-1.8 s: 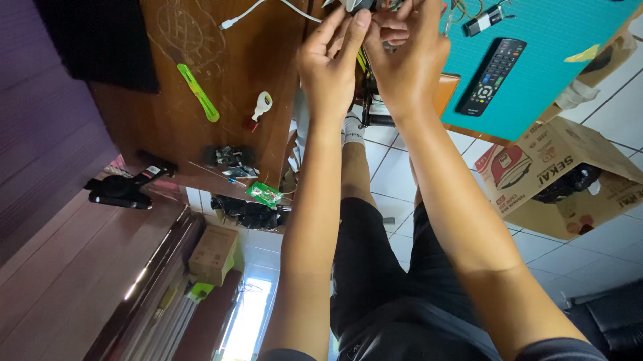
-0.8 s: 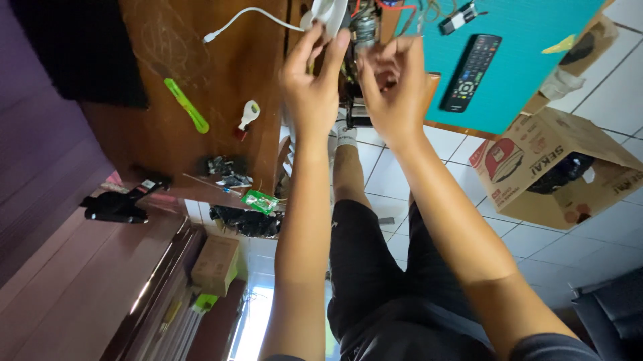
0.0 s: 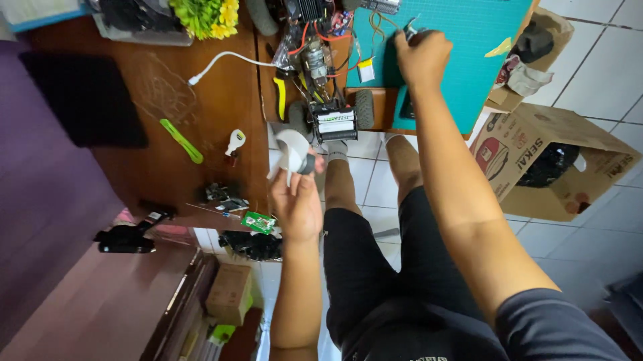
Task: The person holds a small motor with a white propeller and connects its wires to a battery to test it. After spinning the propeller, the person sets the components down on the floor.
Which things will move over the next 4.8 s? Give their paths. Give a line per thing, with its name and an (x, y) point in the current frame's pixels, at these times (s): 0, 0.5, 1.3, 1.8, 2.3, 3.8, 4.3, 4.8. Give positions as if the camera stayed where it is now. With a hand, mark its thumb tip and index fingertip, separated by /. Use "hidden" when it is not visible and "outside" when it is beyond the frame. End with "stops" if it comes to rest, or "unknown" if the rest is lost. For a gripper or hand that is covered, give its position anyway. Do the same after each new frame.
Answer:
small motor with white propeller: (295, 157) (314, 191) outside outside outside outside outside outside
small black and yellow battery with wires: (414, 36) (448, 149) outside outside outside outside outside outside
left hand: (306, 181)/(305, 154) (318, 230)/(337, 185) outside outside outside outside outside outside
right hand: (398, 30)/(410, 40) (432, 164)/(439, 143) outside outside outside outside outside outside

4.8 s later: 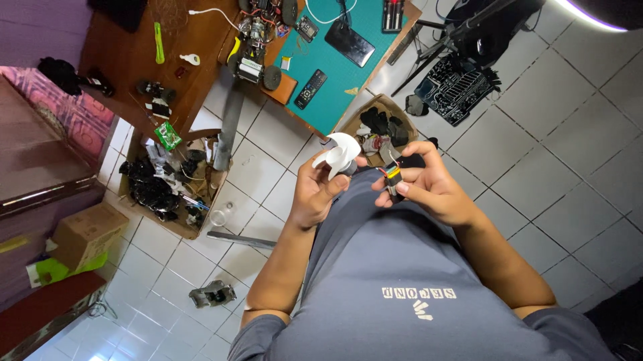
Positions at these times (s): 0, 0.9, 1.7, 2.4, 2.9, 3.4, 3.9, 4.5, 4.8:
small motor with white propeller: (341, 156) (340, 162) (347, 172) (344, 177) (352, 180) (361, 188) stops
small black and yellow battery with wires: (394, 179) (393, 172) (409, 173) (410, 170) (403, 177) (413, 180) (416, 179) (413, 179) (415, 172)
left hand: (347, 180)/(351, 153) (367, 169)/(365, 166) (376, 180)/(375, 174) (370, 176)/(373, 168) (383, 175)/(381, 169) (377, 187)/(386, 177) (387, 180)/(390, 172) stops
right hand: (404, 186)/(405, 155) (404, 177)/(401, 167) (413, 183)/(423, 170) (416, 180)/(427, 160) (405, 185)/(399, 162) (399, 178)/(398, 175) (401, 170)/(407, 166) (397, 171)/(403, 166) (399, 169)/(402, 160)

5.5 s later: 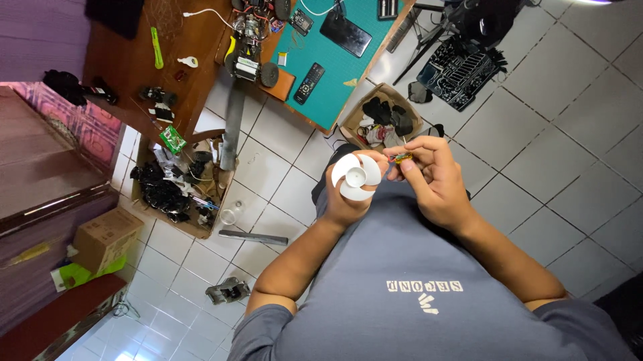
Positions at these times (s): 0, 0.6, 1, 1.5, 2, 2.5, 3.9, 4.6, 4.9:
small motor with white propeller: (356, 176) (363, 178) (365, 178) (366, 175) (366, 180) (364, 175) (367, 193) (367, 185) (369, 183)
small black and yellow battery with wires: (402, 158) (405, 157) (406, 156) (405, 157) (404, 159) (401, 156) (418, 171) (415, 164) (406, 163)
left hand: (378, 171)/(380, 161) (393, 170)/(391, 164) (392, 169)/(394, 162) (399, 169)/(401, 164) (398, 173)/(400, 165) (398, 172)/(396, 165) (395, 182)/(392, 171) (383, 183)/(386, 164) (382, 175)/(386, 162)
right hand: (407, 162)/(408, 148) (404, 161)/(402, 151) (408, 159)/(405, 150) (410, 158)/(407, 153) (411, 159)/(409, 155) (409, 162)/(406, 157) (405, 174)/(406, 169) (407, 160)/(404, 150) (409, 159)/(407, 152)

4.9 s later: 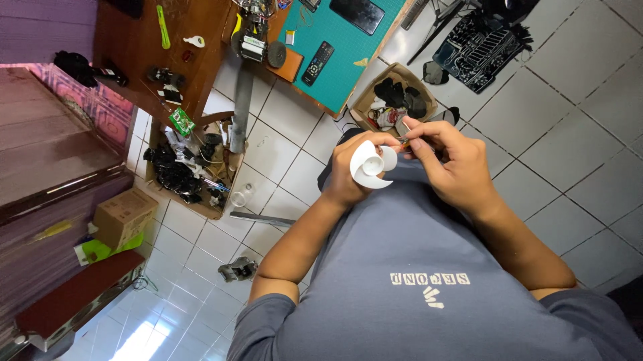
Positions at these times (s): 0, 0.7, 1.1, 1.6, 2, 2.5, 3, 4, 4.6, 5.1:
small motor with white propeller: (373, 165) (364, 163) (364, 158) (367, 157) (368, 156) (369, 158) (369, 158) (360, 142) (365, 163) (375, 161)
small black and yellow battery with wires: (412, 145) (421, 143) (412, 150) (414, 153) hidden hidden hidden (412, 147) (415, 140) (431, 143)
left hand: (386, 158)/(391, 143) (392, 155)/(389, 148) (398, 153)/(398, 149) (403, 153)/(402, 148) (402, 152)/(401, 147) (401, 153)/(401, 147) (400, 154)/(399, 149) (395, 146)/(393, 140) (398, 158)/(395, 147) (406, 150)/(403, 143)

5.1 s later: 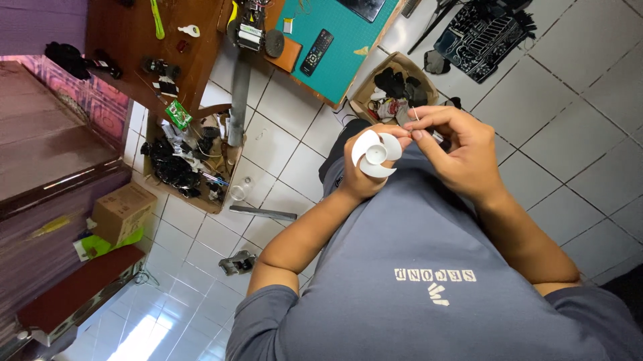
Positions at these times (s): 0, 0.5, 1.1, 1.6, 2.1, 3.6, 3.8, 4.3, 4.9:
small motor with white propeller: (376, 153) (376, 145) (364, 139) (369, 131) (366, 137) (377, 167) (370, 138) (382, 184) (365, 141)
small black and yellow battery with wires: (434, 134) (438, 135) (433, 136) (427, 140) (425, 142) (417, 138) (415, 139) (414, 137) (410, 136)
left hand: (407, 142)/(404, 134) (401, 144)/(405, 135) (397, 139)/(398, 134) (396, 140)/(396, 135) (395, 148)/(393, 138) (401, 157)/(396, 142) (401, 152)/(405, 150) (402, 148)/(393, 145) (398, 148)/(399, 146)
right hand: (418, 132)/(415, 123) (419, 133)/(415, 127) (412, 135)/(409, 126) (408, 133)/(410, 127) (403, 143)/(408, 129) (411, 137)/(420, 136) (415, 137)/(416, 143) (410, 134)/(419, 135) (412, 133)/(413, 139)

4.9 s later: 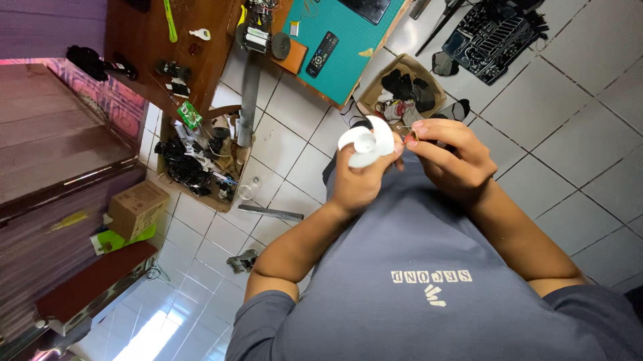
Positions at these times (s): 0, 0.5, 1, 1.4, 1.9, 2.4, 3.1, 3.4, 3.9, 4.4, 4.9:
small motor with white propeller: (367, 142) (360, 133) (346, 125) (352, 126) (359, 125) (364, 138) (366, 144) (366, 143) (367, 143) (367, 138) (370, 130)
small black and yellow battery with wires: (411, 137) (419, 138) (413, 145) (411, 154) (413, 154) (406, 162) (407, 168) (406, 169) (406, 164) (407, 157) (406, 156)
left hand: (399, 149)/(400, 148) (378, 147)/(387, 139) (345, 130)/(386, 120) (347, 126)/(392, 130) (357, 125)/(398, 137) (361, 148)/(398, 150) (370, 161)/(402, 154) (373, 160)/(401, 151) (385, 169)/(391, 153) (389, 154)/(390, 143) (386, 160)/(398, 136)
right hand: (412, 135)/(413, 140) (414, 135)/(426, 127) (418, 150)/(413, 134) (416, 152)/(409, 147) (416, 141)/(409, 144) (414, 156)/(407, 158) (411, 161)/(404, 163) (411, 162)/(404, 165) (412, 156)/(407, 161) (414, 150)/(407, 154) (412, 150)/(407, 154)

